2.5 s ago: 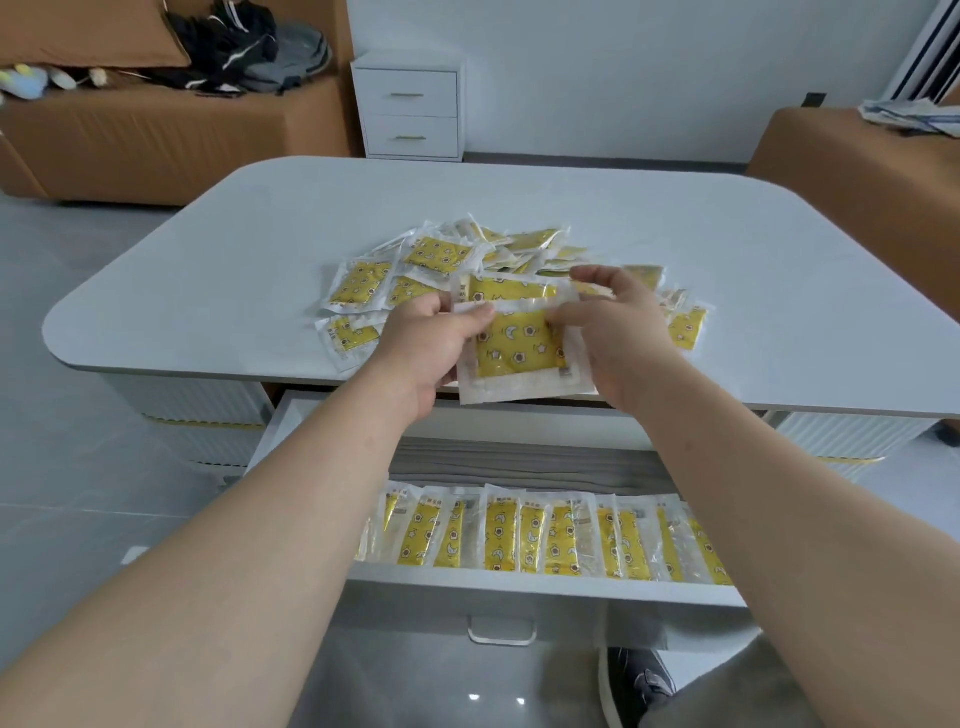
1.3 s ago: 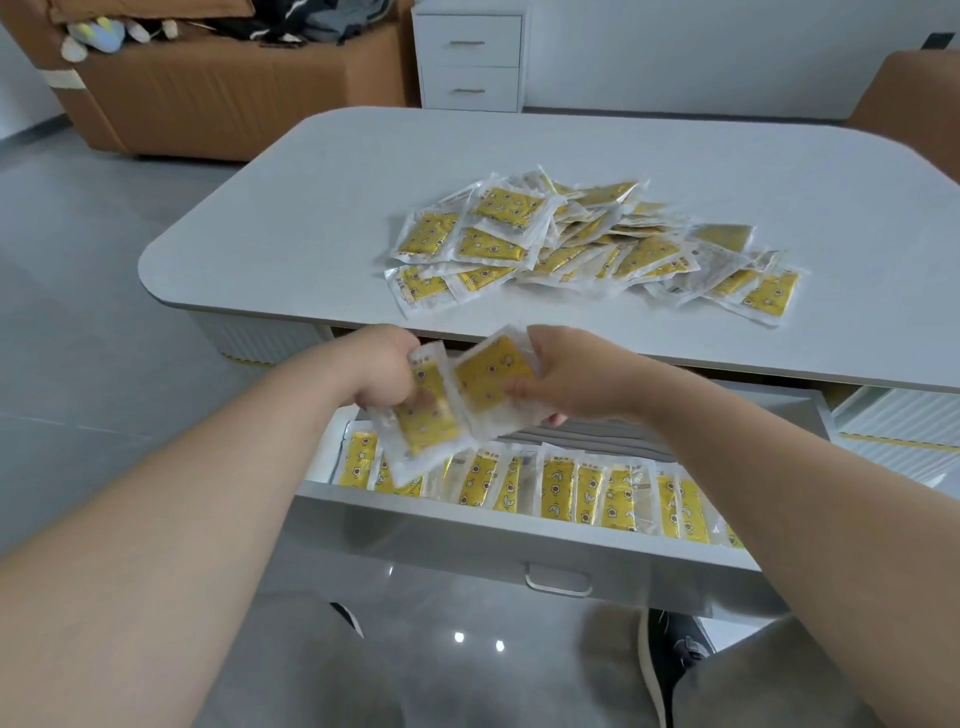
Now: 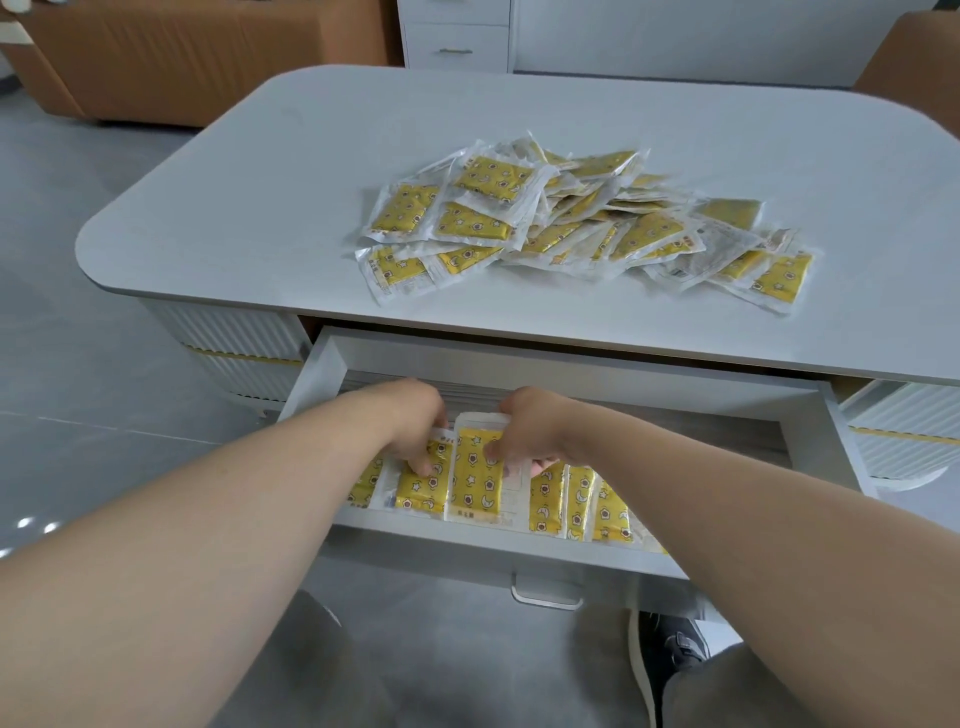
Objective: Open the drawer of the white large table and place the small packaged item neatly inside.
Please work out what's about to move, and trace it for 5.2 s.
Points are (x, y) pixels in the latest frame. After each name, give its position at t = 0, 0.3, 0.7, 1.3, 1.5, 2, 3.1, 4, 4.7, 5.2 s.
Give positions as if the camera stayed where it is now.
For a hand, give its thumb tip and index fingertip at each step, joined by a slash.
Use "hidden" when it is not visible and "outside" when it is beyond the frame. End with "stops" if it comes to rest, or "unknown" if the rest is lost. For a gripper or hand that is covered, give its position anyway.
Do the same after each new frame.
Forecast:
yellow packet in clear wrapper: hidden hidden hidden hidden hidden (564, 238) (582, 245) (536, 390) (512, 489) (521, 494)
yellow packet in clear wrapper: hidden hidden hidden hidden hidden (610, 241) (668, 261) (636, 397) (648, 473) (610, 478)
left hand: (431, 476)/(443, 423) (416, 468)/(441, 426) (420, 460)/(444, 405) (484, 282)/(489, 292) (525, 268)/(529, 285) (545, 258)/(539, 235) (526, 199)/(539, 219) (508, 369)/(541, 351) (525, 474)/(533, 441) (533, 490)/(532, 440)
right hand: (492, 459)/(498, 437) (472, 474)/(494, 421) (472, 479)/(495, 415) (570, 290)/(569, 294) (608, 277)/(605, 283) (593, 279)/(592, 286) (696, 281)/(703, 260) (653, 354)/(627, 341) (655, 440)/(645, 438) (606, 447)/(614, 433)

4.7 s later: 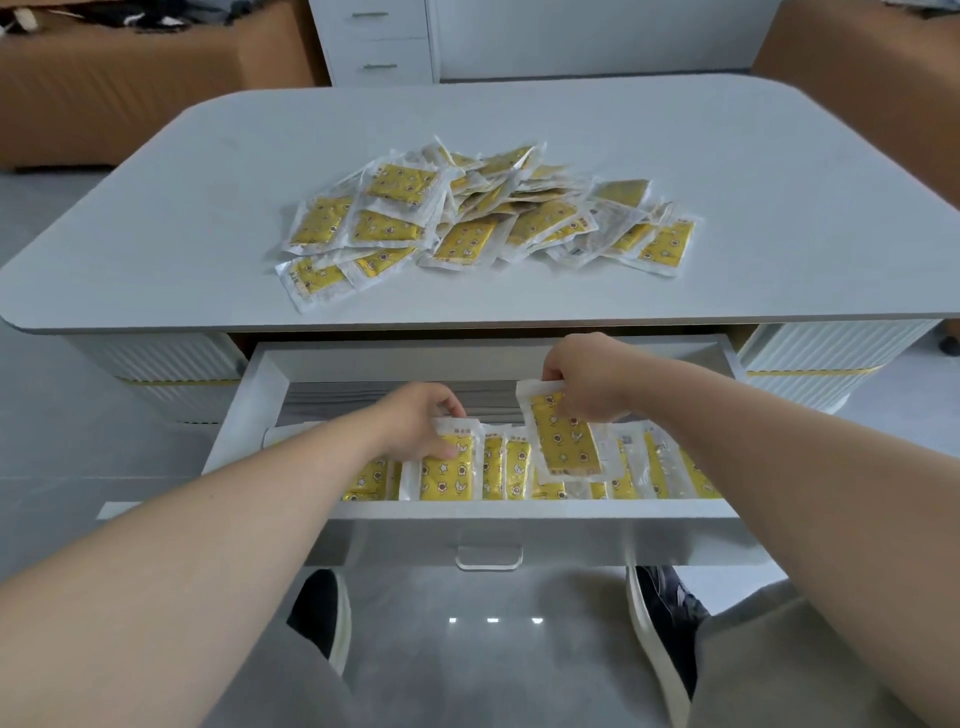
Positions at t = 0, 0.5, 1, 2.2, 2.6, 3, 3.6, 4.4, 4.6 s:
yellow packet in clear wrapper: (566, 434) (534, 444) (505, 459) stops
yellow packet in clear wrapper: (542, 224) (542, 224) (542, 224) (542, 224) (542, 224) (548, 213) (514, 236) (413, 249) (385, 255)
yellow packet in clear wrapper: (598, 233) (598, 233) (598, 233) (598, 233) (598, 233) (600, 215) (601, 252) (513, 303) (471, 346)
left hand: (460, 452)/(466, 422) (471, 467)/(470, 422) (452, 435)/(453, 396) (532, 272)/(535, 242) (534, 276)/(533, 248) (539, 268)/(532, 222) (515, 243)/(506, 192) (394, 242)/(354, 184) (356, 265)/(350, 212)
right hand: (569, 403)/(562, 404) (531, 417)/(534, 403) (501, 434)/(509, 410) (583, 250)/(592, 243) (583, 244)/(579, 243) (606, 239)/(587, 215) (621, 212)/(640, 211) (535, 285)/(545, 253) (495, 326)/(485, 311)

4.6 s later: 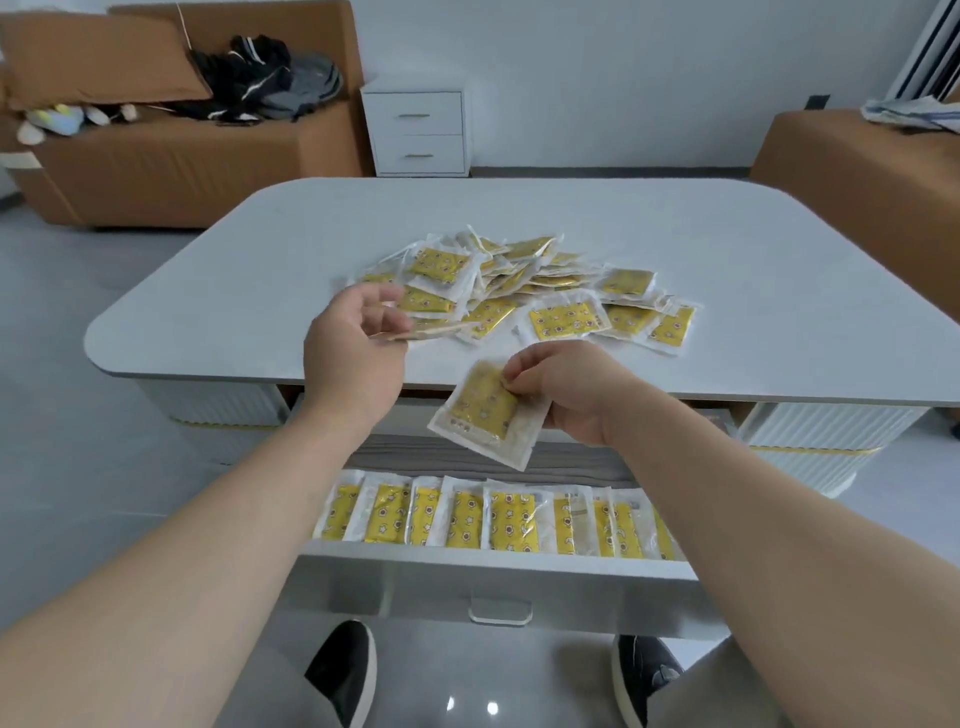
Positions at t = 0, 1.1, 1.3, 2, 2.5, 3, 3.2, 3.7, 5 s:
yellow packet in clear wrapper: (425, 330) (325, 486) (318, 493) (333, 508) (307, 511) (305, 512) (298, 512) (296, 517) hidden
yellow packet in clear wrapper: (489, 408) (438, 423) (436, 444) (458, 453) (460, 456) (368, 495) (345, 502) (345, 510) hidden
left hand: (400, 337)/(400, 296) (297, 494)/(299, 484) (283, 509)/(284, 510) (314, 514)/(326, 491) (320, 451)/(354, 437) (285, 475)/(321, 458) (279, 478)/(314, 452) (280, 483)/(317, 459) (516, 350)/(489, 335)
right hand: (513, 392)/(505, 380) (422, 417)/(431, 419) (419, 442)/(432, 432) (446, 451)/(461, 434) (451, 453)/(465, 437) (364, 493)/(390, 478) (342, 496)/(365, 486) (337, 518)/(372, 450) (574, 320)/(578, 311)

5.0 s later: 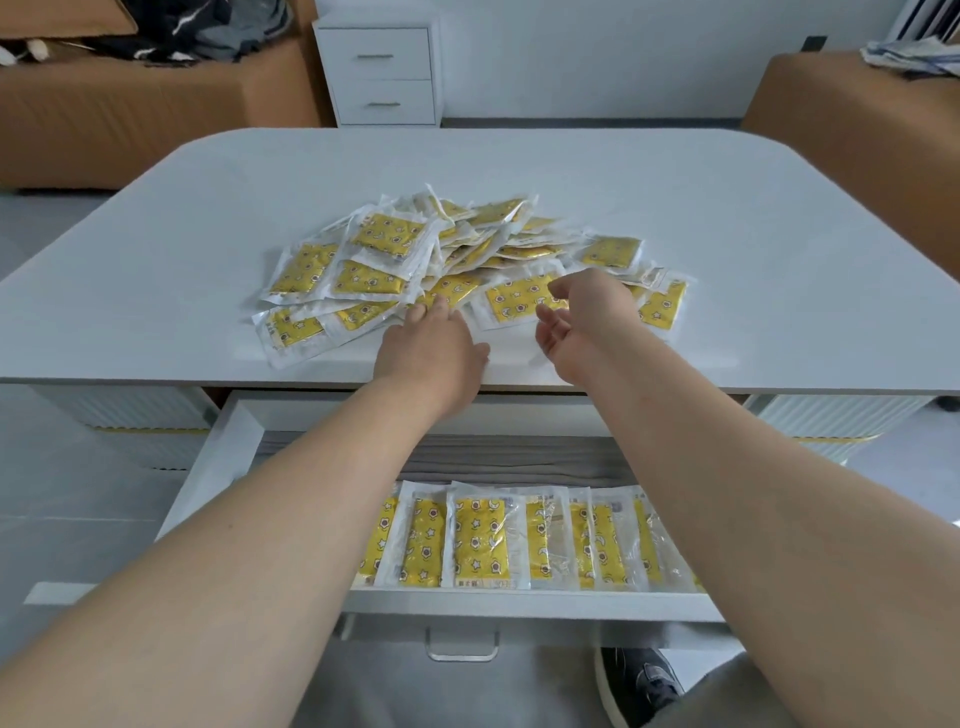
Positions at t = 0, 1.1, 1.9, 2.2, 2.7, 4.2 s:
yellow packet in clear wrapper: (449, 293) (449, 288) (476, 355) (479, 326) (502, 354) (542, 536)
yellow packet in clear wrapper: (522, 297) (516, 297) (587, 428) (563, 515) (556, 539) (592, 540)
left hand: (482, 338)/(451, 319) (399, 316)/(419, 274) (450, 350)/(418, 293) (451, 348)/(433, 311) (478, 384)/(483, 360) (482, 365)/(480, 351)
right hand: (550, 302)/(554, 292) (534, 288)/(541, 296) (611, 414)/(601, 396) (590, 503)/(575, 490) (565, 520)/(554, 501) (560, 412)/(572, 425)

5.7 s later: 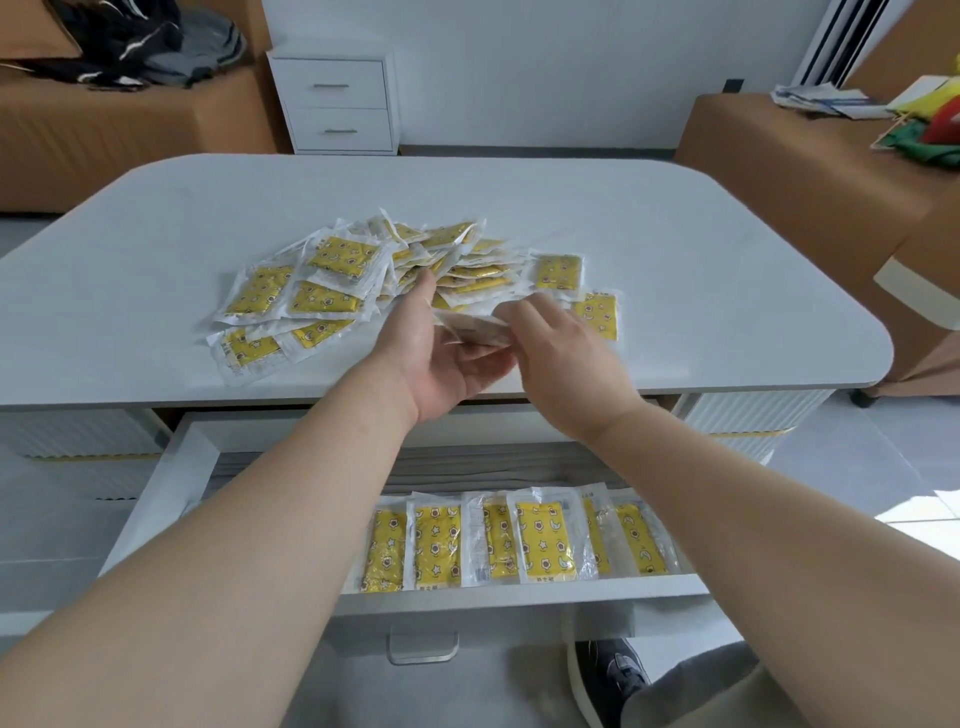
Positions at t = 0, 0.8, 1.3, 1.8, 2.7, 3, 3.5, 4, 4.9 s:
yellow packet in clear wrapper: (473, 330) (497, 378) (530, 387) (548, 404) (587, 514) (592, 534) (580, 537) stops
yellow packet in clear wrapper: (483, 326) (561, 332) (616, 375) (616, 402) (685, 467) (691, 477) (648, 503) (649, 535) (648, 536)
left hand: (436, 271)/(498, 323) (512, 378)/(510, 359) (535, 364)/(528, 363) (554, 380)/(558, 375) (586, 496)/(555, 468) (597, 525)/(572, 489) (568, 492)/(556, 467) (560, 461)/(541, 440) (544, 386)/(541, 370)
right hand: (525, 345)/(501, 323) (556, 336)/(565, 331) (610, 369)/(600, 365) (608, 404)/(609, 383) (679, 459)/(682, 441) (684, 462)/(673, 430) (647, 481)/(616, 435) (641, 519)/(616, 484) (615, 439)/(628, 433)

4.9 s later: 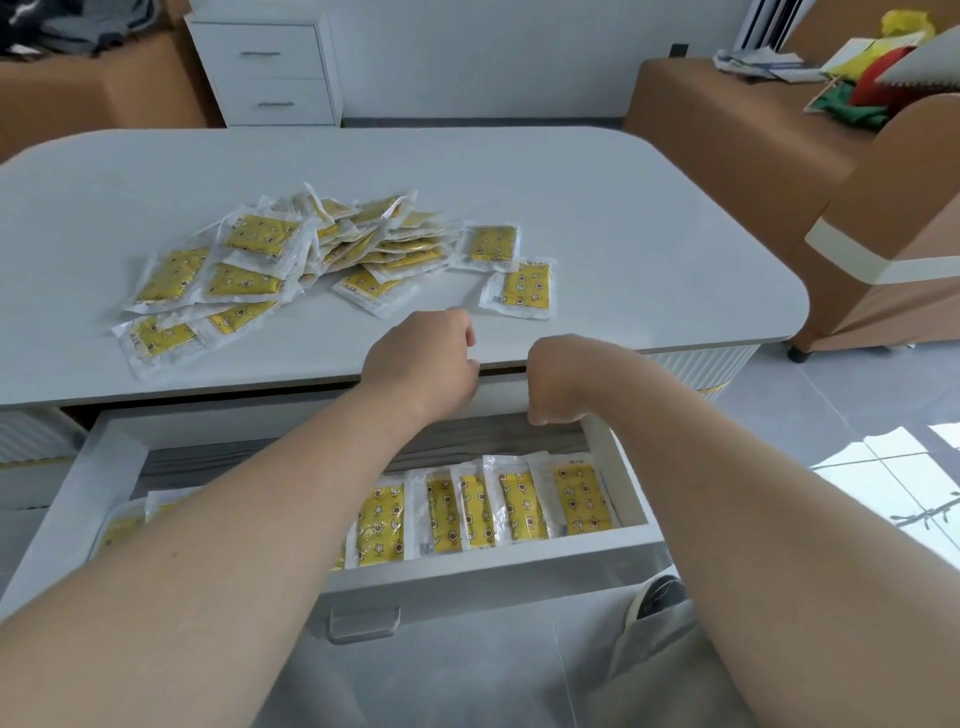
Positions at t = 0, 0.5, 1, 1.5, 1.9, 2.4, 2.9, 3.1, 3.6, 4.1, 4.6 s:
yellow packet in clear wrapper: (372, 285) (365, 281) (382, 296) (392, 339) (386, 349) (397, 360) (445, 464) (459, 473) (480, 487) (489, 505) (492, 506)
yellow packet in clear wrapper: (526, 285) (525, 279) (522, 288) (492, 325) (485, 342) (489, 363) (561, 480) (552, 498) (559, 501) stops
left hand: (469, 357)/(467, 341) (425, 320)/(390, 293) (418, 330)/(383, 327) (387, 340)/(376, 348) (393, 356)/(362, 322) (392, 371)/(390, 335) (455, 437)/(443, 430) (465, 443)/(455, 432) (481, 462)/(469, 453) (492, 484)/(472, 460) (486, 441)/(465, 426)
right hand: (543, 404)/(552, 398) (486, 321)/(506, 286) (472, 336)/(502, 313) (497, 349)/(493, 330) (474, 355)/(506, 285) (487, 356)/(493, 330) (562, 464)/(547, 430) (548, 493)/(538, 454) (573, 457)/(563, 453) (563, 433)/(547, 432) (486, 376)/(510, 390)

